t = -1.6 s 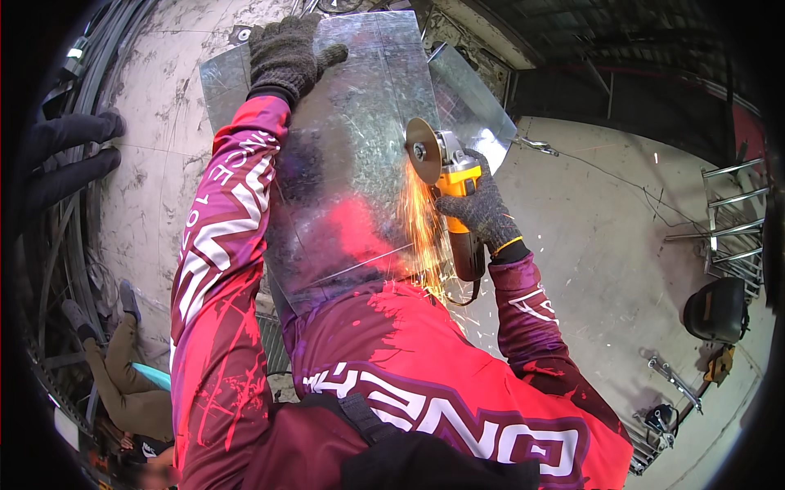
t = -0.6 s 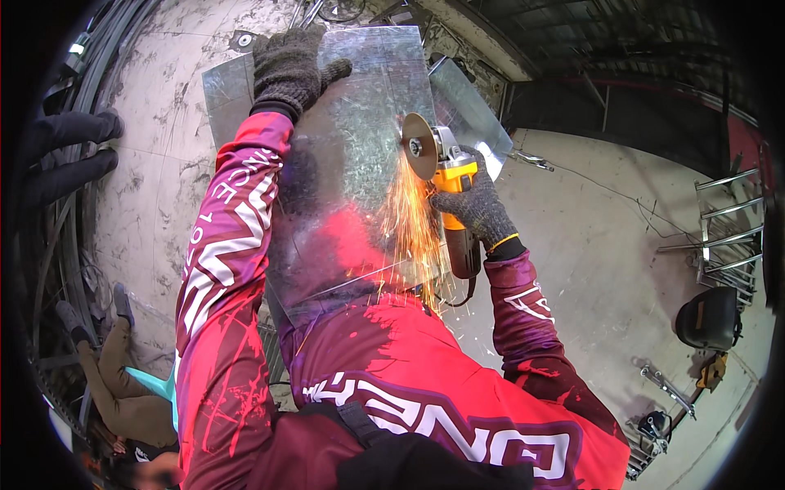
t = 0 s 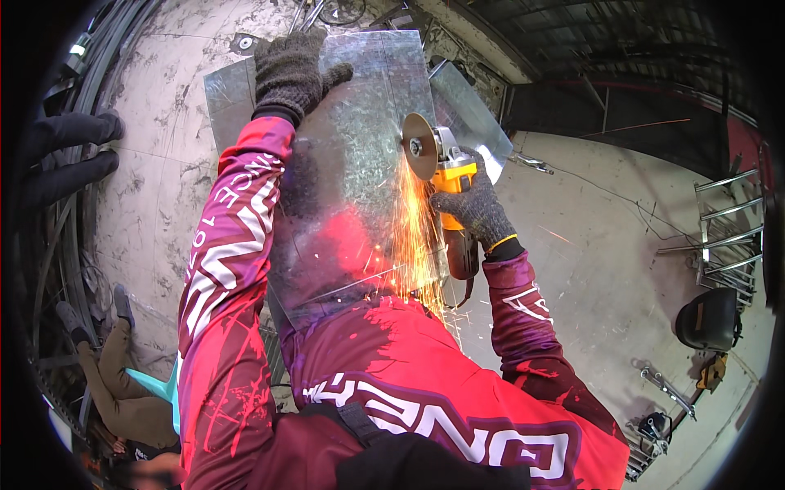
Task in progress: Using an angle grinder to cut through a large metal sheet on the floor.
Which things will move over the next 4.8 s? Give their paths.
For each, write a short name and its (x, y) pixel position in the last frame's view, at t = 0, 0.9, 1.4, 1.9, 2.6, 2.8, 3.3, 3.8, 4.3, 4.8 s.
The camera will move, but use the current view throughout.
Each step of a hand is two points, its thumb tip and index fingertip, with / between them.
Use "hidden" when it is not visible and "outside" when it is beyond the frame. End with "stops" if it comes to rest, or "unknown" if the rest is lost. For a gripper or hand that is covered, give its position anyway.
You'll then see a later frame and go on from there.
yellow angle grinder: (453, 183) (450, 168) (448, 157) (446, 148) (445, 135) (445, 129) (443, 117) (441, 107) (439, 94) (436, 80)
right hand: (432, 200)/(452, 155) (430, 184)/(447, 145) (427, 173)/(445, 139) (424, 165)/(445, 130) (421, 153)/(444, 114) (421, 145)/(444, 107) (421, 133)/(438, 104) (417, 125)/(439, 87) (415, 112)/(435, 76) (414, 97)/(435, 61)

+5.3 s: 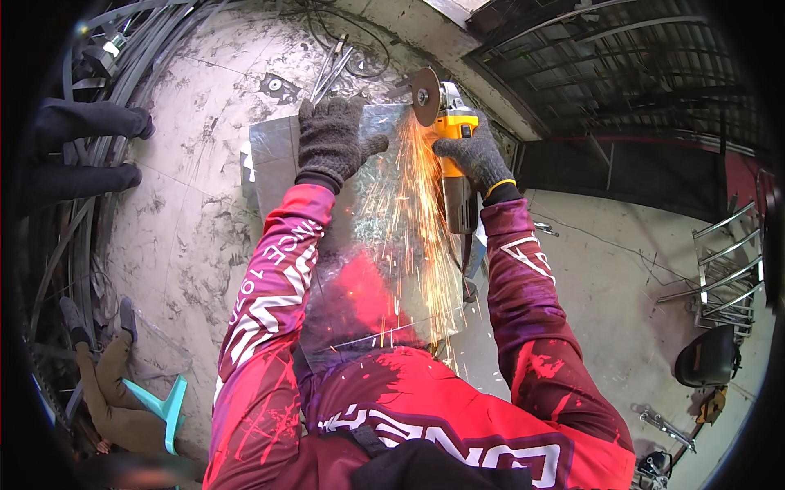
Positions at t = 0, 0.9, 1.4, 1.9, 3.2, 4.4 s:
yellow angle grinder: (455, 134) (455, 136) (454, 133) (455, 140) (460, 187) (462, 236)
right hand: (434, 147)/(457, 113) (436, 153)/(456, 120) (435, 150)/(457, 115) (436, 157)/(457, 122) (439, 203)/(460, 170) (442, 253)/(461, 220)

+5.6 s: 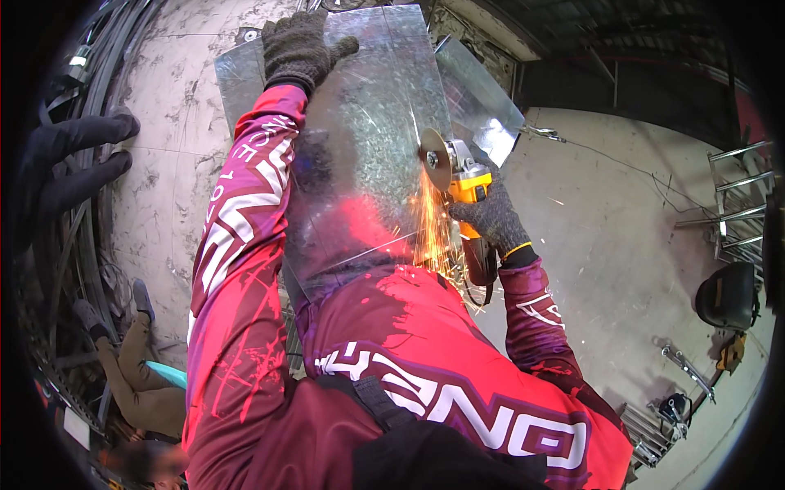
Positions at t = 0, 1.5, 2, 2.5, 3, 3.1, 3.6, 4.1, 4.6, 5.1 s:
yellow angle grinder: (469, 192) (473, 246) (474, 261) (478, 278) (492, 293) (499, 285) (492, 243) (506, 242) (505, 242) (516, 234)
large galvanized metal sheet: (351, 141) (354, 139) (348, 139) (357, 140) (358, 133) (348, 134) (332, 123) (321, 139) (311, 118) (321, 144)
left hand: (351, 41)/(320, 1) (349, 42)/(316, 17) (324, 40)/(300, 14) (348, 42)/(314, 15) (351, 53)/(334, 10) (357, 84)/(344, 41) (381, 255)/(389, 192) (322, 241)/(341, 217) (255, 259)/(256, 254) (279, 243)/(280, 238)
right hand: (449, 207)/(467, 167) (456, 260)/(475, 212) (459, 278)/(477, 235) (464, 296)/(483, 253) (477, 308)/(493, 268) (484, 298)/(500, 260) (481, 249)/(486, 227) (499, 250)/(497, 228) (499, 243)/(497, 223) (512, 241)/(506, 216)

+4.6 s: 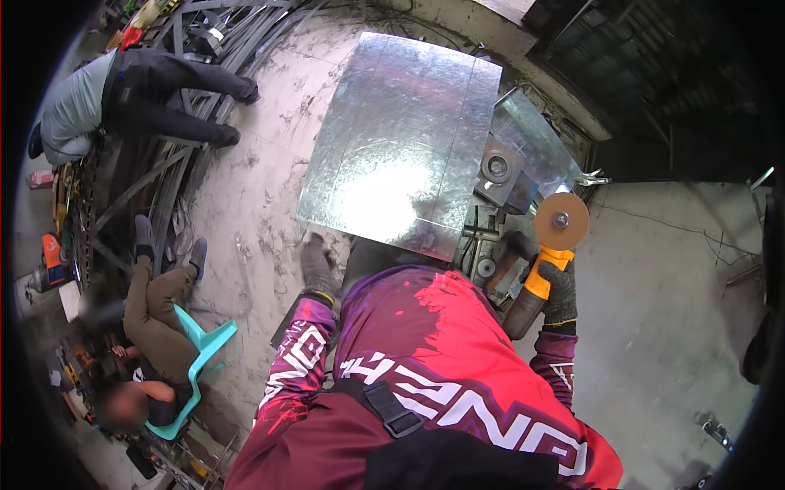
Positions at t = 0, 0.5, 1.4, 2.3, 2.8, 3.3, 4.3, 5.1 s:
yellow angle grinder: (549, 265) (559, 250) (551, 274) (554, 261) (538, 267) (529, 272) stops
large galvanized metal sheet: (402, 138) (405, 154) (401, 161) (408, 166) (411, 164) (411, 166) hidden (411, 168)
left hand: (321, 236)/(323, 238) (347, 226)/(349, 224) (293, 181)/(280, 179) (431, 129)/(423, 78) (444, 140)/(437, 81) (443, 139)/(425, 85) unknown
right hand: (543, 262)/(544, 247) (554, 252)/(551, 235) (541, 275)/(553, 254) (535, 268)/(560, 235) (520, 281)/(539, 242) (514, 287)/(529, 246) stops

